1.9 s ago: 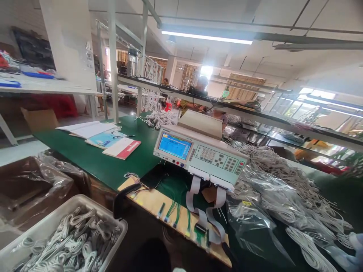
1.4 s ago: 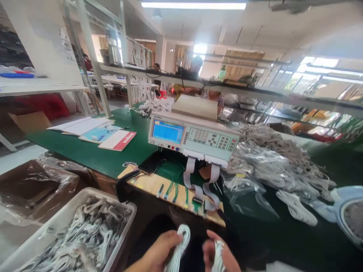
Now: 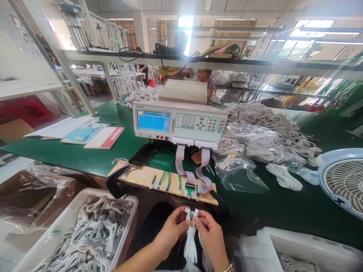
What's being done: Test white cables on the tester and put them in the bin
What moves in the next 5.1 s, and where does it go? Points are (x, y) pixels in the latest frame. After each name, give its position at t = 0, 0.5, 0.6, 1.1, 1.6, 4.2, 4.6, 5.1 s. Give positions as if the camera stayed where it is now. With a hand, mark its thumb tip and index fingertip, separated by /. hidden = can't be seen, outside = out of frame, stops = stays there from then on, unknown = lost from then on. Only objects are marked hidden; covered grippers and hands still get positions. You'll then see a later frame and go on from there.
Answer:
coiled white cable: (191, 242) (203, 231) (202, 231) (198, 231) (201, 232) hidden hidden hidden
coiled white cable: (206, 261) (200, 250) (199, 249) hidden hidden (174, 227) (188, 244) (189, 231)
left hand: (191, 221)/(190, 212) (191, 212)/(189, 210) (188, 208)/(185, 209) (190, 202)/(187, 208) (191, 203)/(187, 208) (175, 213)/(181, 213) (188, 225)/(193, 223) (189, 218)/(194, 216)
right hand: (195, 218)/(194, 214) (198, 205)/(196, 205) (198, 205)/(196, 204) (199, 216)/(199, 211) (199, 216)/(200, 210) unknown

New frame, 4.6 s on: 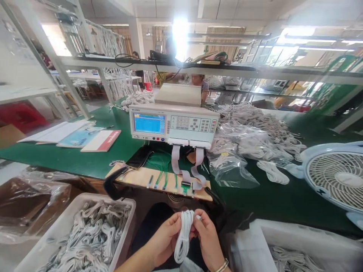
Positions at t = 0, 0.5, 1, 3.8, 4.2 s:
coiled white cable: (184, 236) (185, 224) (194, 217) hidden hidden
left hand: (184, 218)/(188, 217) (184, 212)/(189, 211) (185, 203)/(187, 207) unknown
right hand: (194, 216)/(192, 216) (195, 216)/(196, 214) (194, 204)/(192, 202) outside outside/(305, 271)

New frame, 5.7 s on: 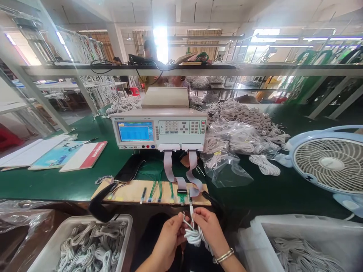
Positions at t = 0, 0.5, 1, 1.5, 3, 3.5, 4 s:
coiled white cable: (193, 236) (191, 229) (190, 231) (189, 227) (186, 220) hidden hidden
coiled white cable: (207, 245) (202, 234) (201, 241) (206, 245) hidden hidden (175, 230)
left hand: (182, 213)/(189, 219) (184, 214)/(185, 219) (184, 212)/(182, 218) (183, 209)/(181, 218) (182, 203)/(190, 211) unknown

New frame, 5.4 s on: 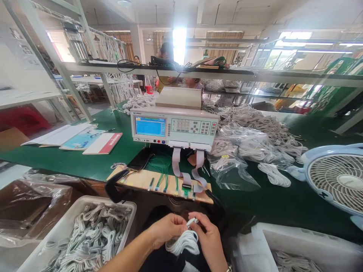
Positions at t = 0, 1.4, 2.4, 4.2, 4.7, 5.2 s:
coiled white cable: (184, 241) (196, 225) (189, 219) hidden hidden hidden
left hand: (189, 228)/(188, 234) (185, 211)/(186, 209) (185, 200)/(186, 205) unknown
right hand: (192, 222)/(189, 216) (194, 203)/(190, 204) (193, 205)/(189, 208) unknown

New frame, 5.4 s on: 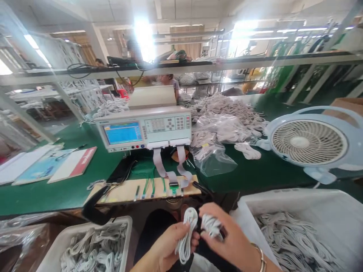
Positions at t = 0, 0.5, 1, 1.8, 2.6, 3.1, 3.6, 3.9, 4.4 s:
coiled white cable: (187, 234) (180, 228) (186, 219) (187, 219) (183, 213) (179, 206) (174, 226) (170, 226) (184, 221)
coiled white cable: (212, 227) (217, 234) (209, 232) (198, 230) (195, 232) (193, 232) (190, 233) (189, 233) (192, 219)
left hand: (190, 221)/(197, 230) (186, 224)/(185, 213) (190, 223)/(185, 211) (176, 202)/(176, 206) (173, 196)/(175, 201) (170, 188)/(180, 195) (167, 205)/(174, 208) (171, 205)/(176, 210) (175, 203)/(178, 205)
right hand: (206, 233)/(199, 212) (187, 219)/(185, 205) (187, 215)/(188, 212) (182, 200)/(180, 199) (187, 198)/(186, 196) unknown

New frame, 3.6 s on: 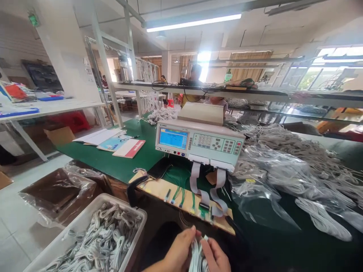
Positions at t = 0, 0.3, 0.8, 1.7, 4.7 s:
coiled white cable: (197, 257) (193, 254) (209, 259) (207, 253) hidden
coiled white cable: outside outside (220, 264) outside hidden
left hand: (196, 228)/(200, 237) (199, 231)/(202, 240) (204, 231)/(205, 236) (203, 224)/(201, 232) outside

